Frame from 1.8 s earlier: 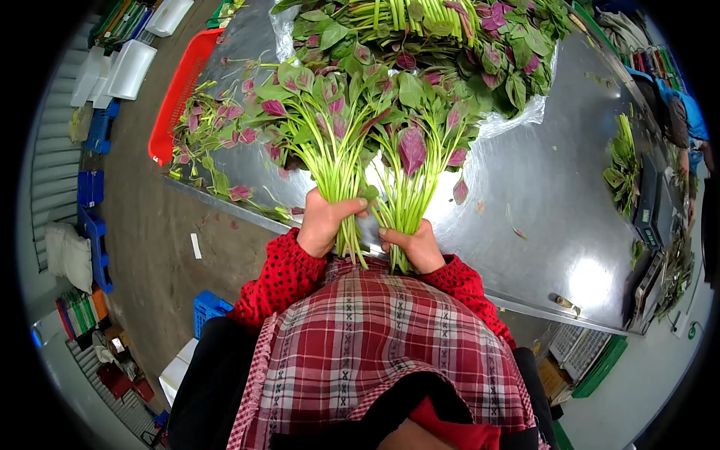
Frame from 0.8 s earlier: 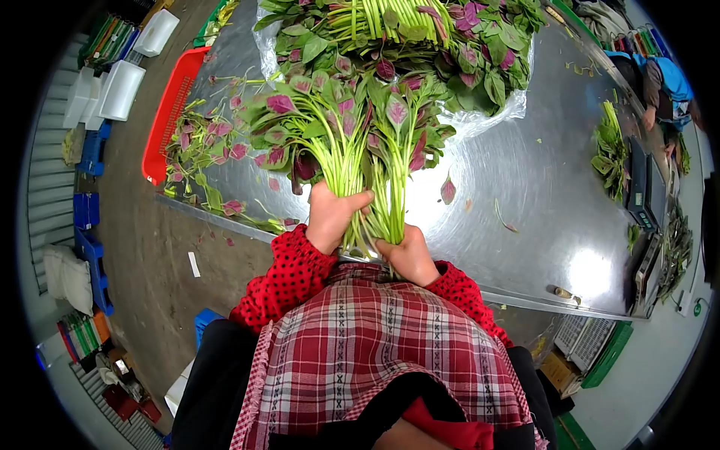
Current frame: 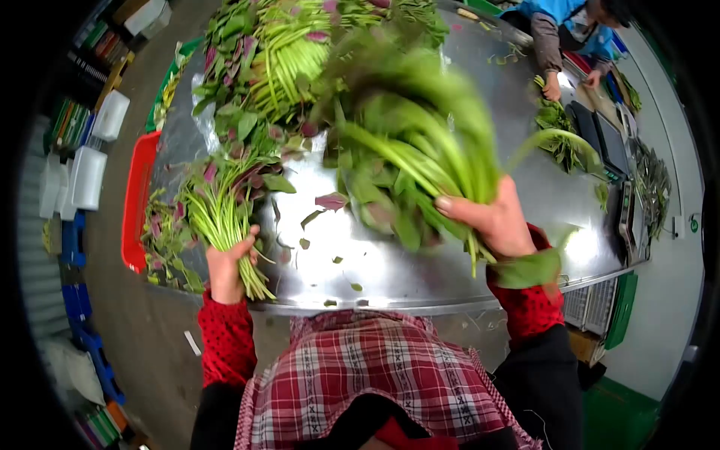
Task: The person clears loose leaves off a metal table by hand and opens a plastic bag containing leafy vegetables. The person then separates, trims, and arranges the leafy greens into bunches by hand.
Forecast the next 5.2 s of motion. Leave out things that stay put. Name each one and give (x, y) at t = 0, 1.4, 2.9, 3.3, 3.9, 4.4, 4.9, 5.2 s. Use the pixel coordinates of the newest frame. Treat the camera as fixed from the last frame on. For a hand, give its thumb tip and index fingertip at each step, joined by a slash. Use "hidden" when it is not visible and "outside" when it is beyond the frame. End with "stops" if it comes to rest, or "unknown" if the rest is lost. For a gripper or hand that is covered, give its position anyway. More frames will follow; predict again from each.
bunch of amaranth greens: (419, 152) (615, 163) stops
bunch of amaranth greens: (223, 202) (321, 163) (293, 210) (259, 196) (227, 105) (302, 192) (262, 161) (240, 112)
small bunch of amaranth greens: hidden hidden (346, 203) (356, 193) (400, 111) (360, 248) (486, 243) (418, 113)
left hand: (255, 239)/(250, 227) (355, 232)/(353, 224) (322, 260)/(331, 264) (257, 237)/(267, 248) (233, 170)/(233, 189) (261, 242)/(262, 247) (272, 198)/(281, 210) (270, 170)/(288, 179)
right hand: (412, 213)/(409, 213) (402, 224)/(397, 221) (345, 272)/(341, 266) (376, 245)/(371, 239) (405, 182)/(401, 190) (379, 283)/(380, 292) (432, 264)/(424, 273) (403, 192)/(400, 204)

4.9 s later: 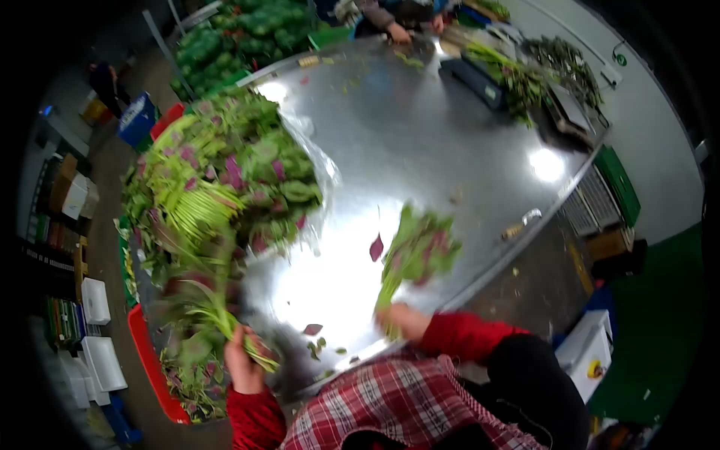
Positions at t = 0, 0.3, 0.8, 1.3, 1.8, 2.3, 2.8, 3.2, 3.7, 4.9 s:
bunch of amaranth greens: (205, 301) (164, 284) (265, 323) (284, 301) (284, 303) (278, 303) (272, 309) (278, 302) (266, 310) (259, 312)
small bunch of amaranth greens: (414, 253) (259, 214) (303, 282) hidden hidden hidden hidden hidden hidden hidden
left hand: (226, 323)/(237, 328) (202, 309)/(217, 309) (315, 330)/(326, 332) (284, 327)/(283, 332) (321, 384)/(319, 382) (300, 330)/(294, 316) (327, 376)/(326, 373) (264, 350)/(260, 348) (293, 351)/(287, 348) (323, 380)/(323, 375)
right hand: (376, 301)/(377, 312) (286, 276)/(293, 284) (324, 344)/(320, 339) (328, 358)/(321, 352) (328, 357)/(321, 351) (332, 356)/(324, 346) (334, 346)/(330, 335) (332, 335)/(328, 327) stops

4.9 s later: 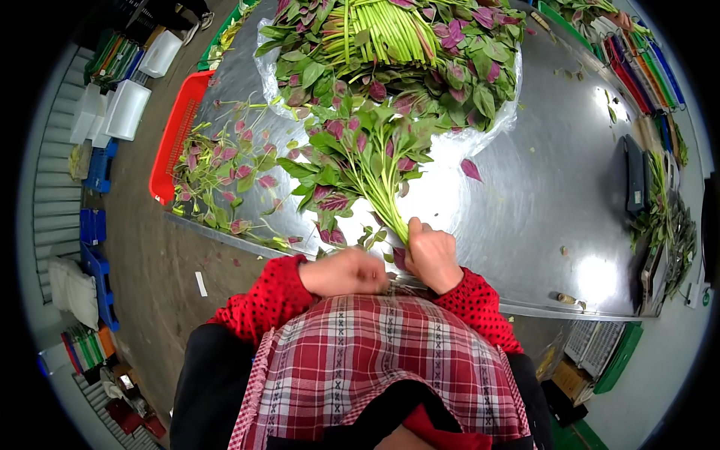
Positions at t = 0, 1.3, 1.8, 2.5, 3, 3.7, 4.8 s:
bunch of amaranth greens: (362, 163) (344, 173) (346, 169) (398, 148) (458, 127) (636, 141) (595, 160)
loose amaranth leaves: (360, 238) hidden hidden (374, 222) (369, 219) (386, 219) hidden
left hand: (373, 282)/(380, 277) (359, 221)/(354, 215) (366, 211)/(372, 202) (357, 253)/(360, 229) (435, 287)/(454, 266) (431, 276)/(445, 264) (388, 159)/(395, 144)
right hand: (414, 243)/(417, 237) (411, 232)/(413, 230) (406, 233)/(409, 229) (447, 227)/(443, 211) (478, 204)/(474, 209) (603, 163)/(603, 163) (562, 278)/(572, 283)

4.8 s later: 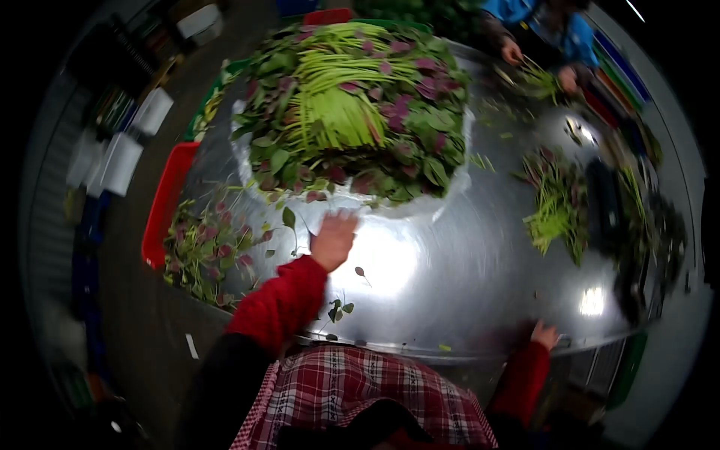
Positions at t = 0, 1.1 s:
left hand: (349, 237)/(354, 223) (341, 216)/(329, 198)
right hand: (540, 318)/(552, 320) (376, 81)/(367, 47)

